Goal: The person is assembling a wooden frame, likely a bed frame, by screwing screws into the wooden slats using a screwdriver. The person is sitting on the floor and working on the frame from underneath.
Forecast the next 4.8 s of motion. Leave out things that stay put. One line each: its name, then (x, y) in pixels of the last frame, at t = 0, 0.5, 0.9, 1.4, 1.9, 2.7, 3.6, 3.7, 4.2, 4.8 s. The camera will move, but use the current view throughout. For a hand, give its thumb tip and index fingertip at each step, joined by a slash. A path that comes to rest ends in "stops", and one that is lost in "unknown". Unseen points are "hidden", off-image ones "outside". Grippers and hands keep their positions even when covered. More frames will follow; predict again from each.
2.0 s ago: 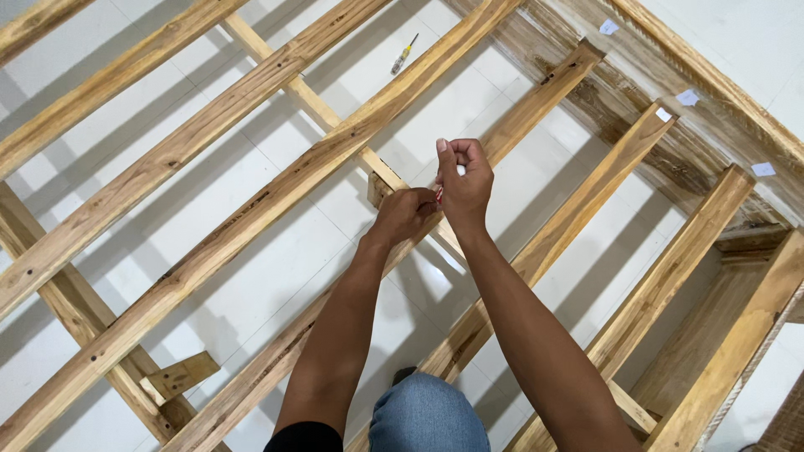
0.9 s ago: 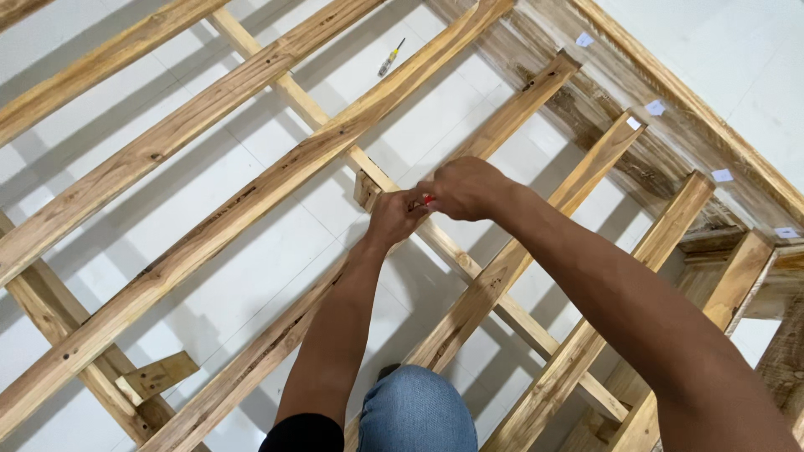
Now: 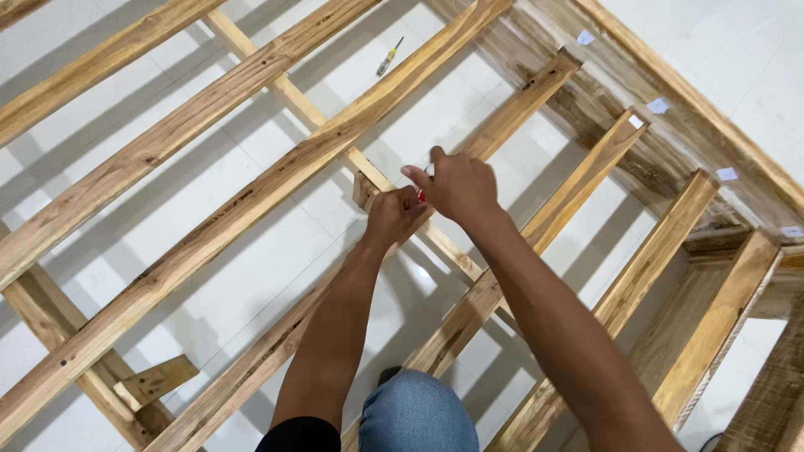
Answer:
left hand: (423, 205)/(412, 205) (444, 213)/(422, 203) (443, 207)/(433, 202) (431, 206)/(419, 205) (426, 197)/(416, 195) (443, 207)/(422, 210) (440, 198)/(423, 198) (434, 200)/(421, 193) (437, 205)/(427, 197) (439, 204)/(427, 188)
right hand: (402, 166)/(425, 161) (432, 190)/(421, 173) (419, 193)/(440, 179) (432, 205)/(415, 187) (421, 187)/(423, 167) (440, 208)/(419, 194) (422, 190)/(439, 160) (423, 195)/(427, 173) (424, 185)/(436, 171) (429, 195)/(426, 175)

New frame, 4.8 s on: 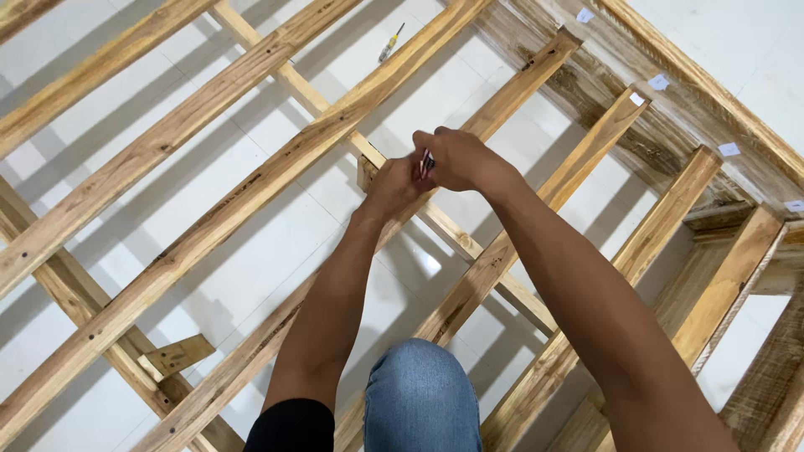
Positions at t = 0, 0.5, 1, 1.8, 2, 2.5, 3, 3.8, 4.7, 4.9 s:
red and white screwdriver: (427, 162) (435, 156) (432, 161) (428, 167) (433, 165) (433, 163) (428, 169) (427, 165) (435, 172) (438, 182)
left hand: (436, 184)/(425, 169) (438, 178)/(430, 162) (441, 183)/(431, 168) (412, 196)/(418, 187) stops
right hand: (425, 174)/(423, 155) (440, 159)/(436, 148) (436, 174)/(431, 153) (433, 172)/(430, 144) (431, 169)/(439, 155) (434, 169)/(430, 152) (437, 174)/(427, 180) (432, 171)/(429, 155) (437, 185)/(430, 160) (443, 183)/(436, 185)

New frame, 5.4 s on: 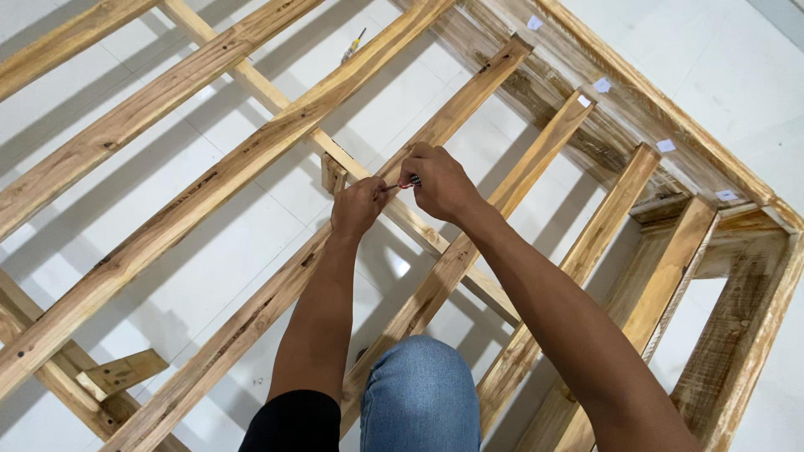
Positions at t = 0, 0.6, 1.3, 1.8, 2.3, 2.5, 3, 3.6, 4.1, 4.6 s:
red and white screwdriver: (411, 182) (402, 194) (427, 200) (500, 316) (602, 412) (604, 449) outside outside outside (606, 298)
small dark screws: hidden hidden hidden hidden hidden hidden hidden (447, 277) (448, 295) (427, 273)
left hand: (385, 193)/(384, 188) (383, 195)/(385, 190) (391, 194)/(390, 192) (460, 246)/(445, 247) (548, 241)/(552, 255) (539, 267)/(552, 269) (511, 241)/(523, 237) (456, 265)/(466, 241) (455, 273)/(460, 249) (442, 254)/(439, 226)
right hand: (414, 188)/(407, 185) (408, 206)/(399, 199) (427, 214)/(426, 197) (489, 325)/(478, 283) (595, 404)/(594, 367) (600, 433)/(600, 393) outside/(612, 421) outside (607, 443)/(620, 417) (626, 239)/(615, 268)

